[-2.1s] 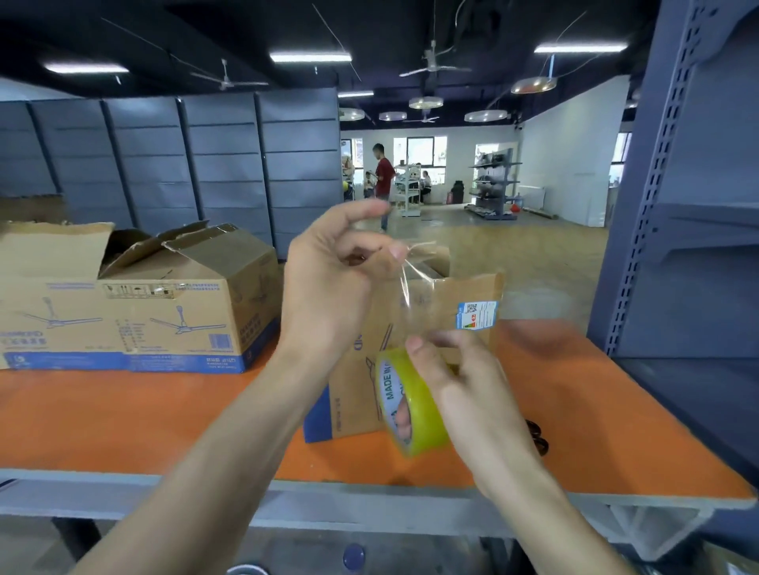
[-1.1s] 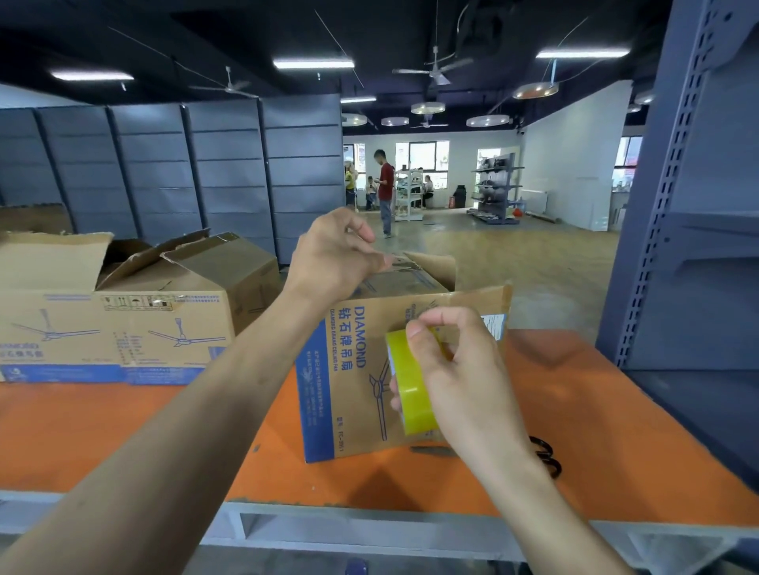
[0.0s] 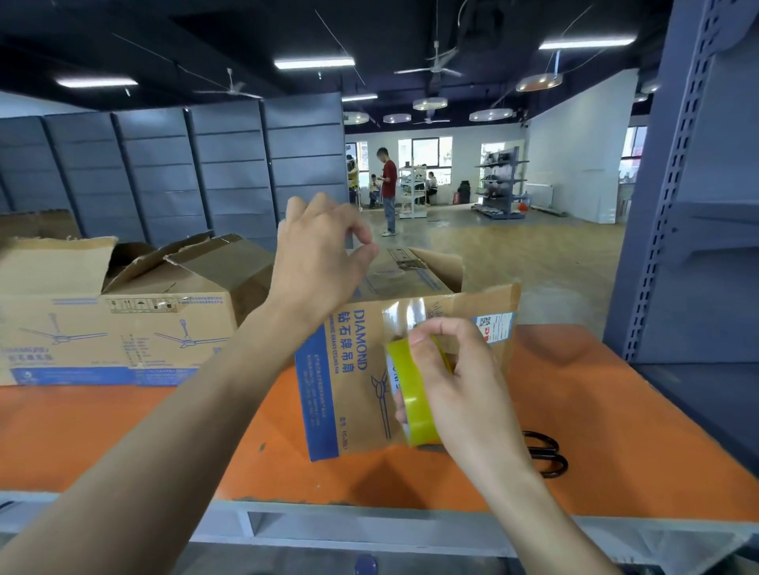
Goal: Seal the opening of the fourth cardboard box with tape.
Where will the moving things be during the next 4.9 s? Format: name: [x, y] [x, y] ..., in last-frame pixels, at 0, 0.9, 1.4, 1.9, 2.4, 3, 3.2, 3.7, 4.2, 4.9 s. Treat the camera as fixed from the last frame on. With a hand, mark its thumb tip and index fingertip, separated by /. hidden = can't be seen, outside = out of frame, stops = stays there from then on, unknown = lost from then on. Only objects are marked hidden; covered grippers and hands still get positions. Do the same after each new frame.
yellow tape roll: [417, 390] [416, 389] [411, 417] [416, 401] [416, 409] [421, 405] [421, 406] [409, 412] [409, 411] [394, 414]
black-handled scissors: [531, 452] [531, 452] [531, 452] [531, 452] [531, 452] [499, 457] [501, 457] [516, 479] [517, 453] [516, 388]
left hand: [376, 241]/[366, 237] [418, 289]/[423, 277] [421, 302]/[422, 268] [417, 336]/[422, 263] [385, 337]/[392, 309] [433, 378]/[419, 354] [433, 380]/[420, 352] [431, 373]/[394, 349] [425, 374]/[398, 360] [412, 386]/[385, 352]
right hand: [412, 331]/[414, 333] [402, 372]/[420, 320] [401, 371]/[414, 356] [404, 352]/[427, 321] [406, 364]/[423, 336] [539, 452]/[489, 437] [538, 453]/[492, 435] [544, 457]/[507, 443] [555, 460]/[515, 444] [538, 404]/[515, 398]

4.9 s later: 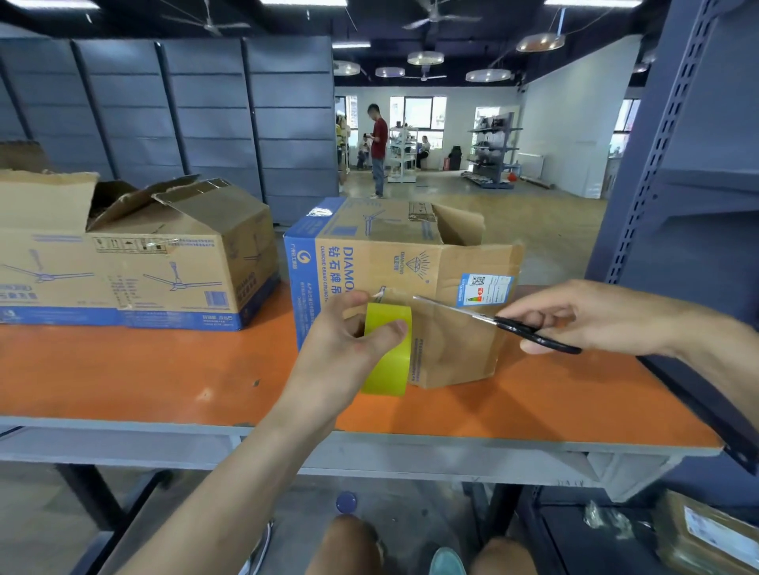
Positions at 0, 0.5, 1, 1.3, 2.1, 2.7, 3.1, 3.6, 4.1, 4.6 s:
yellow tape roll: [385, 349] [386, 349] [387, 347] [385, 352] [375, 351] [373, 371] [394, 360] [366, 373] [356, 354] [371, 356]
black-handled scissors: [500, 322] [478, 315] [500, 388] [484, 398] [469, 391] stops
left hand: [404, 323]/[379, 293] [407, 330]/[378, 296] [406, 322]/[393, 292] [406, 309]/[376, 301] [398, 315]/[390, 317] [396, 338]/[397, 317] [394, 364]/[402, 296] [368, 371]/[372, 304] [372, 347]/[355, 290] [386, 360]/[369, 292]
right hand: [517, 343]/[497, 337] [495, 331]/[472, 319] [538, 397]/[526, 384] [500, 367]/[489, 372] [393, 281]/[392, 230] [395, 283]/[397, 232] [390, 291]/[393, 234] [373, 295]/[398, 237] [416, 278]/[401, 250] [382, 310]/[381, 312]

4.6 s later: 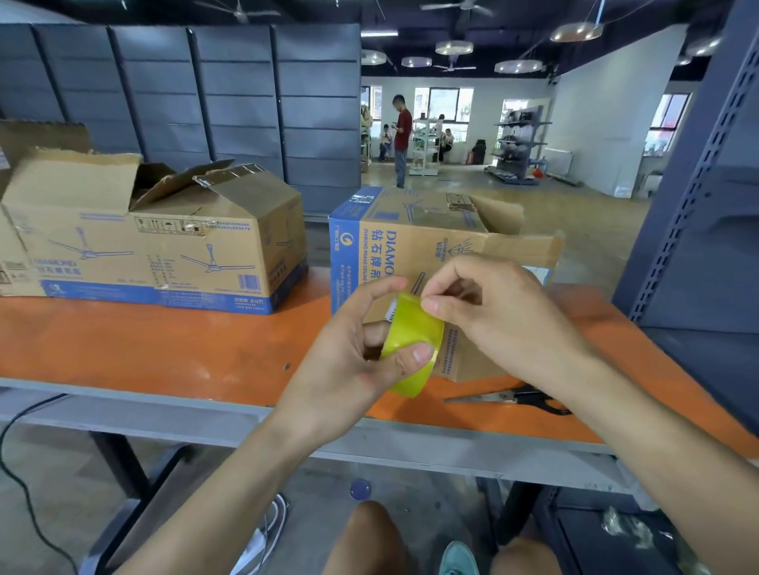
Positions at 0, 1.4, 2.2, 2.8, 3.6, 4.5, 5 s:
yellow tape roll: [412, 345] [376, 325] [399, 338] [428, 291] [449, 313] [443, 278] [440, 273]
brown and blue cardboard box with QR label: [435, 281] [443, 276] [445, 275] stops
left hand: [428, 350]/[411, 281] [413, 259]/[413, 279] [422, 266]/[435, 288] [441, 213]/[441, 235] [439, 210]/[438, 216] [444, 196]/[440, 198] [438, 195]/[437, 197]
right hand: [423, 299]/[423, 302] [452, 282]/[446, 224] [490, 294]/[455, 221] [421, 270]/[429, 222] [450, 265]/[461, 219] [436, 225]/[456, 209] [436, 220]/[448, 207]

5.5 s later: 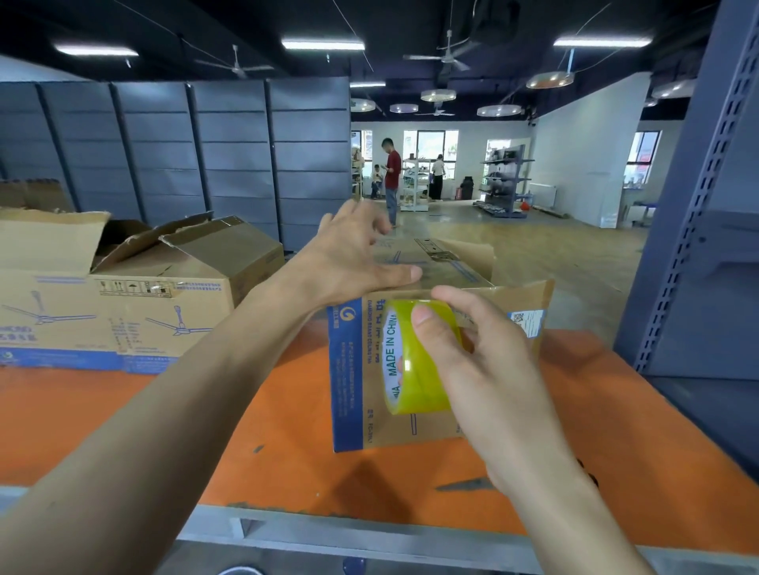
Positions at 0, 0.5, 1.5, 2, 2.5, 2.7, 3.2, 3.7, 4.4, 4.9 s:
yellow tape roll: [421, 356] [424, 358] [421, 407] [429, 405] [433, 407] [435, 406] [414, 409] [412, 411] [404, 412] [399, 410]
black-handled scissors: [485, 483] [485, 483] [485, 483] [485, 483] [485, 483] [536, 499] [537, 496] [565, 418] [519, 377] [531, 487]
left hand: [420, 270]/[400, 241] [411, 281]/[424, 280] [431, 288]/[431, 275] [421, 310]/[423, 269] [439, 366]/[421, 352] [439, 366]/[422, 350] [419, 359]/[423, 343] [420, 347]/[427, 353] [413, 353]/[421, 354] [412, 349]/[418, 352]
right hand: [419, 304]/[427, 280] [421, 327]/[431, 282] [421, 356]/[433, 320] [428, 356]/[435, 320] [525, 433]/[487, 421] [563, 487]/[508, 460] [568, 487]/[528, 474] [565, 424]/[545, 403] [532, 386]/[511, 361] [566, 485]/[543, 465]

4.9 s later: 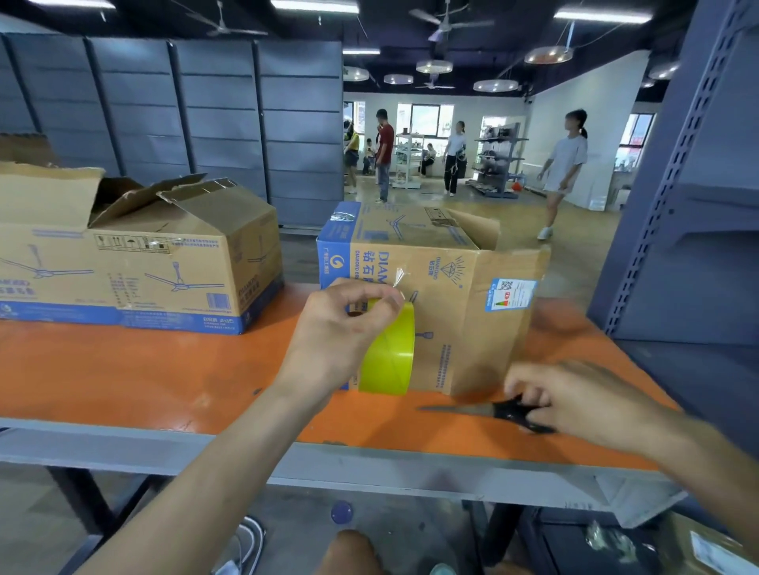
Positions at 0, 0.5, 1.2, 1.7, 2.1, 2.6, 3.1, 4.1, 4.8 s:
yellow tape roll: [387, 347] [366, 359] [339, 361] [348, 361] [360, 349] [379, 372] [361, 316] [366, 319] [368, 325]
black-handled scissors: [498, 410] [473, 404] [481, 402] stops
left hand: [399, 295]/[405, 298] [379, 303]/[386, 305] [351, 300]/[313, 248] [360, 295]/[332, 241] [361, 293]/[359, 270] [372, 248]/[369, 210] [358, 205]/[352, 181] [349, 219]/[337, 187] [367, 228]/[381, 233]
right hand: [531, 418]/[512, 401] [510, 388]/[491, 392] [377, 256]/[390, 231] [386, 268]/[386, 222] [364, 333]/[384, 282] [376, 313]/[387, 287] [368, 261]/[378, 242] [368, 266]/[374, 250] [365, 289]/[381, 256]

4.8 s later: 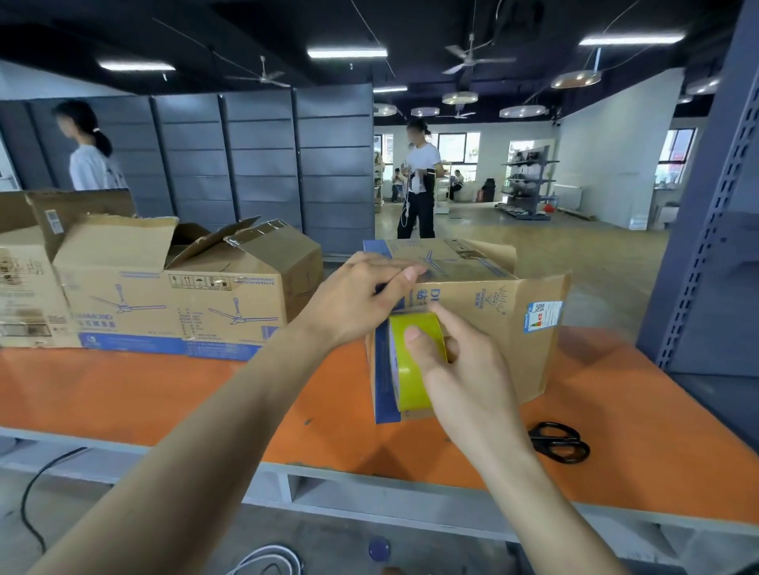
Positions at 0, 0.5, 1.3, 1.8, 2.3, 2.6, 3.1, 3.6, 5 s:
yellow tape roll: [417, 362] [414, 379] [418, 382] [406, 384] [402, 383] [403, 383] [402, 384] [399, 387] [341, 364]
black-handled scissors: [540, 441] [540, 441] [526, 443] [534, 371] [512, 340] [497, 333] [513, 437] stops
left hand: [414, 269]/[425, 271] [416, 303]/[422, 265] [424, 324]/[407, 333] [414, 330]/[423, 334] [418, 326]/[421, 335] [415, 330]/[417, 338] [416, 330]/[416, 337] [417, 334]/[413, 346] [353, 318]/[354, 315]
right hand: [416, 327]/[428, 295] [419, 339]/[425, 319] [564, 440]/[519, 425] [555, 391]/[530, 372] [528, 362]/[504, 341] [515, 353]/[491, 329] [535, 437]/[524, 437] [397, 278]/[386, 269] [411, 306]/[385, 268]

